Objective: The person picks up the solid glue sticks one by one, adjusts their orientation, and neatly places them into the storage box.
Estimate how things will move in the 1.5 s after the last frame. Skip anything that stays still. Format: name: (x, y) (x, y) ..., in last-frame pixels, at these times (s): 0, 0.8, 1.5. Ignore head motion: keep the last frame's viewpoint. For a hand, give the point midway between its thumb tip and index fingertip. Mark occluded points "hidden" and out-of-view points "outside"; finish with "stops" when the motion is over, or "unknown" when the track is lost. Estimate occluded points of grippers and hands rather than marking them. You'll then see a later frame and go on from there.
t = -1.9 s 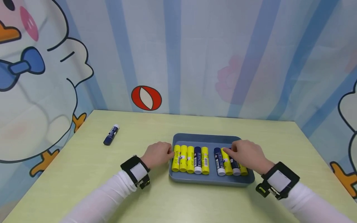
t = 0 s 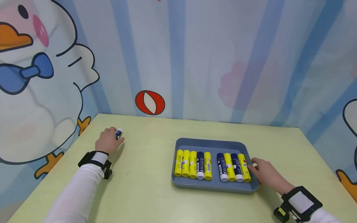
navy glue stick with white end: (116, 137) (117, 136) (131, 132)
left hand: (124, 133) (119, 140) (134, 135)

